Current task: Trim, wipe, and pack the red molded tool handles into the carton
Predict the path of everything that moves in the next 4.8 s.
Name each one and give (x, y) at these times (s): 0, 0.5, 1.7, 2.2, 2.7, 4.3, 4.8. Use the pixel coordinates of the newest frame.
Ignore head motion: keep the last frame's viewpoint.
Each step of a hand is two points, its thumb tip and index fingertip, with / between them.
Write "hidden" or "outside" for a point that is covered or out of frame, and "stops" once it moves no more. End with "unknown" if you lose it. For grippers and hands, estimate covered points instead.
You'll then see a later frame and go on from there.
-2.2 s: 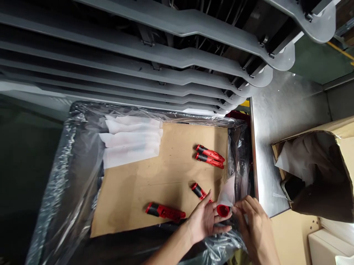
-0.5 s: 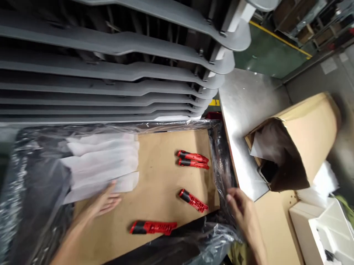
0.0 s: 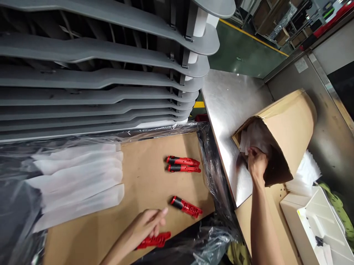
red and black tool handle: (183, 160) (183, 160) (207, 166) hidden hidden hidden hidden
white foam sleeve: hidden (219, 184) (176, 191) (185, 183) (183, 185) (80, 235) (79, 230)
left hand: (170, 212)/(161, 226) (192, 192)/(208, 210) (184, 200)/(184, 196) (193, 192)/(194, 191) (195, 192)/(202, 192) (98, 223)/(97, 219) unknown
right hand: (249, 148)/(246, 149) (215, 211)/(210, 216) (213, 173)/(215, 168) unknown

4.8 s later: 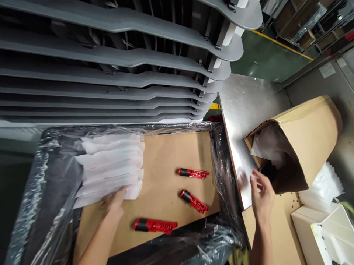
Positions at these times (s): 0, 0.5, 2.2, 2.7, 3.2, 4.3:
red and black tool handle: (193, 174) (193, 174) (216, 167) hidden hidden (203, 202)
white foam sleeve: hidden hidden (205, 200) (199, 171) (196, 172) (184, 179)
right hand: (252, 176)/(251, 172) (262, 142)/(261, 140) (222, 179)/(227, 176) unknown

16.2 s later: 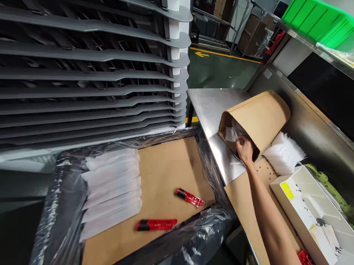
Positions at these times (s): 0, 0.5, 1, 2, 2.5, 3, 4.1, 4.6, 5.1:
red and black tool handle: (190, 197) (190, 197) (192, 200) (210, 211) (210, 222) (204, 218) hidden hidden hidden
white foam sleeve: (232, 134) (191, 206) (144, 227) (192, 182) (203, 184) (201, 197) (112, 241) (113, 234) (114, 227)
right hand: (238, 139)/(236, 140) (190, 231)/(186, 229) (178, 195)/(181, 191) (220, 219)/(213, 232) (215, 211)/(203, 234) (209, 209)/(209, 216) (187, 231)/(184, 231) (203, 196)/(205, 195) (228, 135)/(231, 137)

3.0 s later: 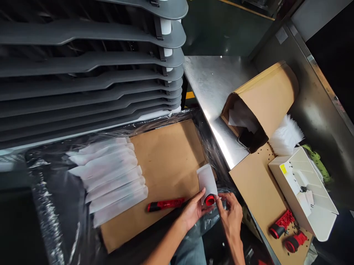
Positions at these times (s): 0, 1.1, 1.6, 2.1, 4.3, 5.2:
red and black tool handle: (166, 204) (166, 204) (166, 204) (166, 204) (192, 186) (229, 218)
white foam sleeve: (207, 183) (124, 223) (124, 218) (123, 214) stops
white foam sleeve: hidden hidden hidden hidden (206, 204) (214, 174)
left hand: (207, 189)/(208, 193) (134, 215)/(137, 214) unknown
right hand: (218, 195)/(216, 199) (199, 214)/(195, 213) (211, 185)/(211, 181) (230, 119)/(232, 120) (200, 192)/(203, 183) (240, 228)/(231, 238)

